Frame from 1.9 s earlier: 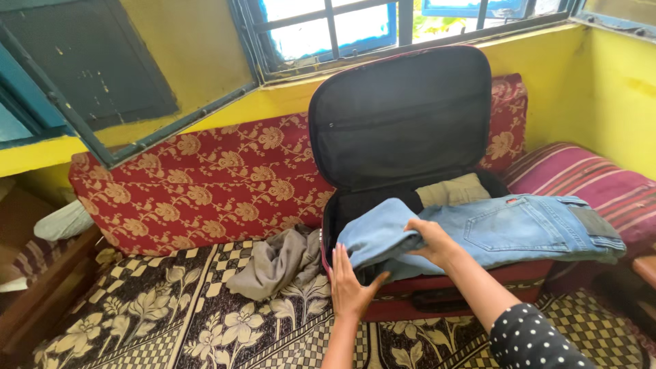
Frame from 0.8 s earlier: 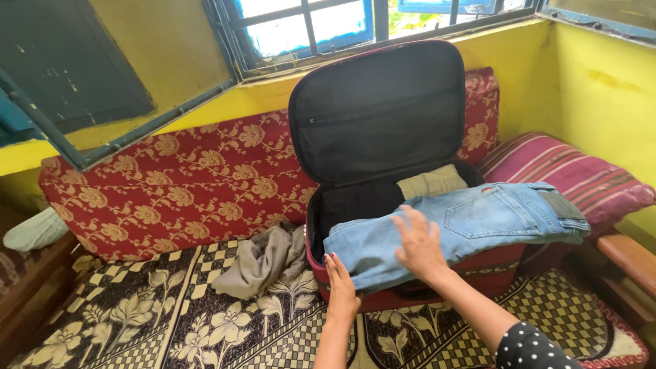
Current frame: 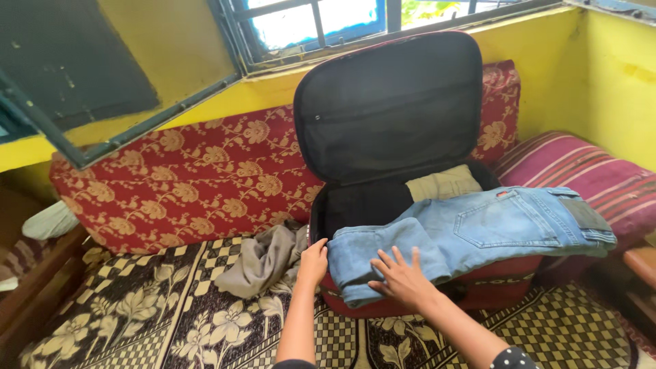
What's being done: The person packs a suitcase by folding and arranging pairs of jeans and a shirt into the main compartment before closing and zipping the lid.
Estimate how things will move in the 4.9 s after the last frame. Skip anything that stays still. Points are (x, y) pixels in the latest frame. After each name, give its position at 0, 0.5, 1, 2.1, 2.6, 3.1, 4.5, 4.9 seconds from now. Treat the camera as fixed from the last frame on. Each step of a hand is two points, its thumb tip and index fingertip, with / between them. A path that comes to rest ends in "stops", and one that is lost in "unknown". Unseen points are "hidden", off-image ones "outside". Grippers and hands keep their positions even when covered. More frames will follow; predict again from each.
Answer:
left hand: (325, 245)/(326, 236) (334, 238)/(332, 239) (333, 238)/(331, 237) (324, 226)/(323, 226) (380, 264)/(362, 244) (390, 269)/(362, 241) (387, 276)/(359, 245) (368, 263)/(327, 250)
right hand: (372, 285)/(374, 260) (371, 304)/(365, 300) (361, 307)/(352, 300) (358, 278)/(359, 275) (389, 268)/(396, 242) (397, 264)/(406, 236) (399, 262)/(404, 236) (393, 264)/(393, 235)

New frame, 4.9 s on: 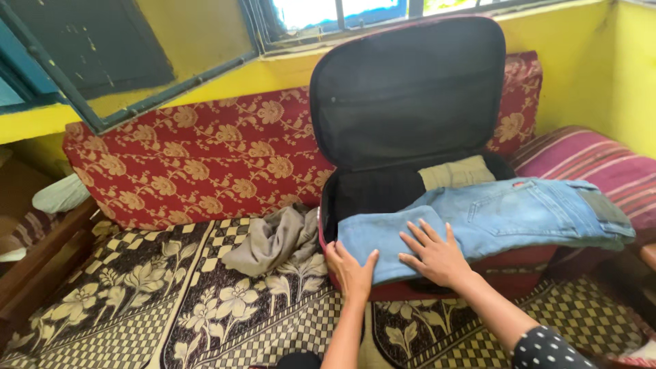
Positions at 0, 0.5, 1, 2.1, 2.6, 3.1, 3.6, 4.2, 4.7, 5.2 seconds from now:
light blue jeans: (477, 222) (481, 229) (485, 233) (522, 214) (521, 223) (480, 235) (475, 240) (472, 245) (465, 248) (469, 244)
left hand: (378, 252)/(337, 238) (374, 254)/(370, 262) (380, 245)/(361, 234) (492, 196)/(460, 167) (506, 258)/(458, 217) (332, 261)/(363, 239) (353, 275)/(362, 267) (354, 279)/(340, 254) (429, 264)/(413, 237) (431, 262)/(416, 235)
right hand: (403, 254)/(404, 226) (410, 260)/(407, 237) (423, 291)/(414, 242) (464, 272)/(463, 252) (476, 257)/(466, 244) (454, 285)/(426, 246) (430, 250)/(455, 224) (438, 256)/(428, 235) (535, 233)/(575, 220) (584, 240)/(641, 251)

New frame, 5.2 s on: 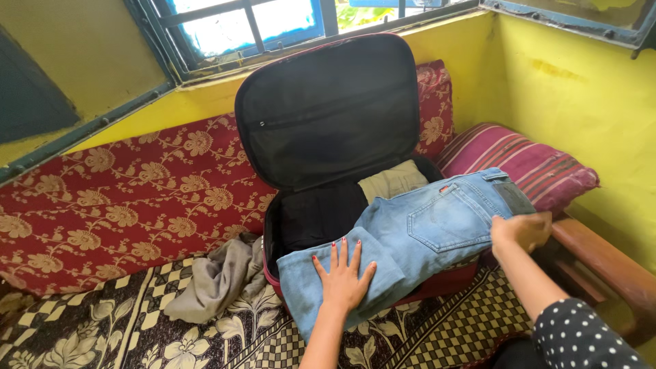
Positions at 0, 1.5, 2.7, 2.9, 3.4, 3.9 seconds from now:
light blue jeans: (405, 241) (446, 216) (436, 194) (430, 210) (435, 213) (434, 218)
left hand: (373, 266)/(356, 242) (402, 216)/(384, 198) (396, 238)/(363, 214) (368, 249)/(359, 212) (375, 257)/(390, 233) (401, 277)/(395, 236)
right hand: (495, 218)/(536, 219) (422, 236)/(413, 233) (385, 208)/(384, 198) (403, 206)/(395, 200) (452, 215)/(451, 213) (460, 228)/(463, 225)

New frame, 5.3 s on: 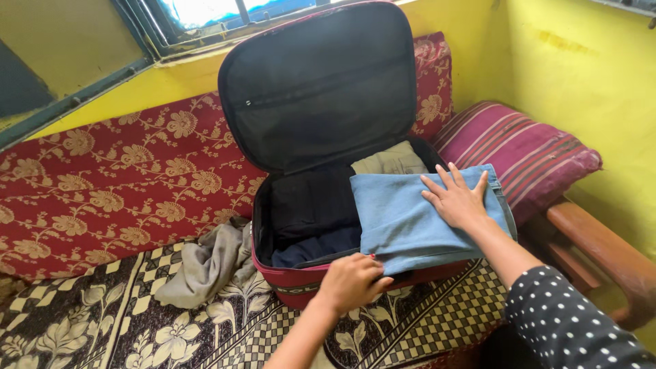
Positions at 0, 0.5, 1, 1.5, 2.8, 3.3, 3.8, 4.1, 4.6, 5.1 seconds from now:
light blue jeans: (428, 217) (431, 205) (430, 211) (422, 211) (433, 199) (409, 201) (397, 226) (392, 221) (390, 227) (390, 227)
left hand: (389, 281)/(379, 273) (359, 182)/(346, 176) (362, 174)/(355, 172) (397, 196)/(384, 183) (396, 221)/(379, 207) (311, 188)/(359, 188) (344, 226)/(336, 219) (340, 227)/(325, 220) (334, 218)/(324, 228) (334, 232)/(316, 205)
right hand: (425, 195)/(422, 176) (368, 268)/(354, 240) (379, 261)/(367, 261) (416, 203)/(418, 177) (480, 184)/(483, 185) (364, 219)/(362, 204) (370, 232)/(371, 220) (402, 231)/(399, 202) (403, 232)/(400, 204) (401, 240)/(397, 209)

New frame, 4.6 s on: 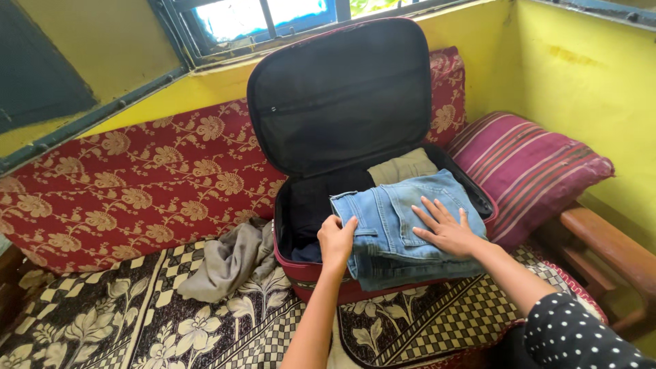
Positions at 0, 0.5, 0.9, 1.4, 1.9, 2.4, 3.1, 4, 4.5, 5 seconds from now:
light blue jeans: (407, 229) (407, 228) (404, 221) (410, 226) (405, 226) (405, 227) (405, 228) (405, 227) (397, 216) (341, 167)
left hand: (354, 219)/(343, 228) (355, 231)/(338, 204) (388, 221)/(371, 199) (383, 229)/(371, 200) (390, 225)/(375, 205) (391, 234)/(367, 206) (392, 240)/(364, 210) (358, 225)/(324, 231) (344, 216)/(321, 218) (299, 179)/(281, 159)
right hand: (419, 234)/(416, 208) (417, 242)/(413, 213) (415, 239)/(413, 214) (365, 229)/(362, 204) (418, 218)/(425, 191) (411, 207)/(418, 187) (406, 232)/(407, 203) (447, 219)/(473, 198) (436, 202)/(443, 174) (384, 162)/(389, 140)

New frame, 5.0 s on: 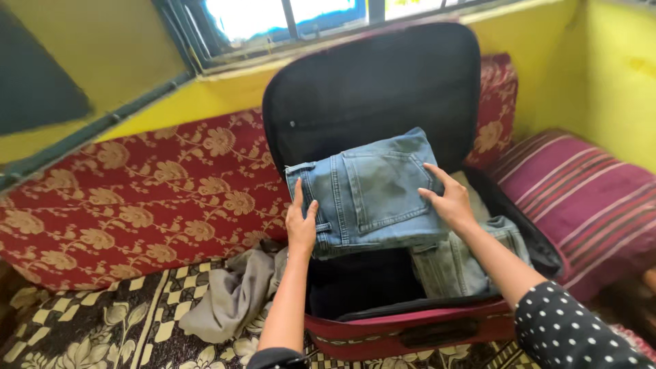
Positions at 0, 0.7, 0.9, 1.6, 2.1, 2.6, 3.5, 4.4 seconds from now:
light blue jeans: (367, 195) (361, 225) (361, 235) (362, 238) (363, 238) (362, 240) (360, 230) (364, 240)
left hand: (316, 205)/(295, 181) (310, 234)/(295, 212) (316, 247)/(305, 225) (353, 236)/(341, 214) (359, 238)/(343, 215) (367, 287)/(342, 237) (325, 255)/(311, 235) (248, 292)/(254, 288)
right hand: (421, 192)/(428, 165) (408, 210)/(410, 196) (407, 244)/(407, 227) (370, 232)/(377, 205) (372, 232)/(378, 210) (391, 275)/(388, 232) (336, 262)/(338, 235) (285, 293)/(284, 269)

